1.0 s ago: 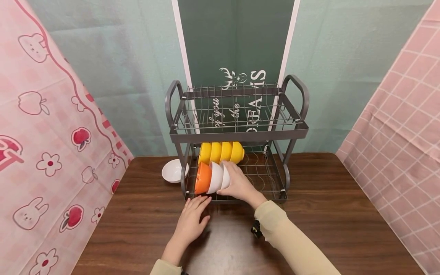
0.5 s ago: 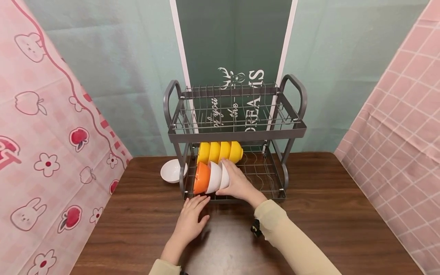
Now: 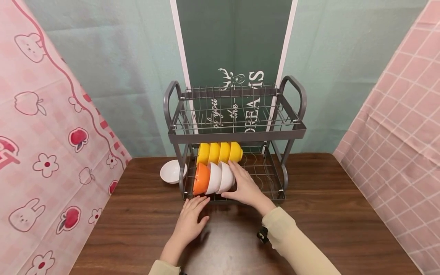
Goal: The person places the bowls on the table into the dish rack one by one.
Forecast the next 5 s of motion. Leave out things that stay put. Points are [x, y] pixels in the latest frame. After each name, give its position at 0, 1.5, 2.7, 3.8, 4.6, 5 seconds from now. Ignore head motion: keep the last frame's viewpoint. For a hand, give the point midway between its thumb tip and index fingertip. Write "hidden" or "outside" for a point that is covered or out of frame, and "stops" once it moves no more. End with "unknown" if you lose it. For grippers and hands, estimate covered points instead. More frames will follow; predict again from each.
white bowl: [172, 172] [172, 172] [170, 171] [164, 174] [163, 178] [167, 181]
right hand: [230, 179] [245, 198] [245, 198] [245, 198] [245, 198] [247, 192]

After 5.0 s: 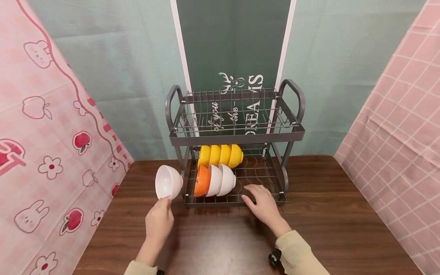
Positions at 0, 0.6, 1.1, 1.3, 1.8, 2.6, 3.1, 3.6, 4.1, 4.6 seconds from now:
white bowl: [168, 183] [205, 189] [225, 197] [229, 197] [234, 189] [248, 178] [241, 178] [236, 178] stops
left hand: [172, 203] [207, 209] [226, 218] [231, 218] [235, 209] [223, 211] stops
right hand: [247, 194] [232, 194] [232, 200] [235, 200] [239, 192] [251, 179] [242, 179] [236, 179] stops

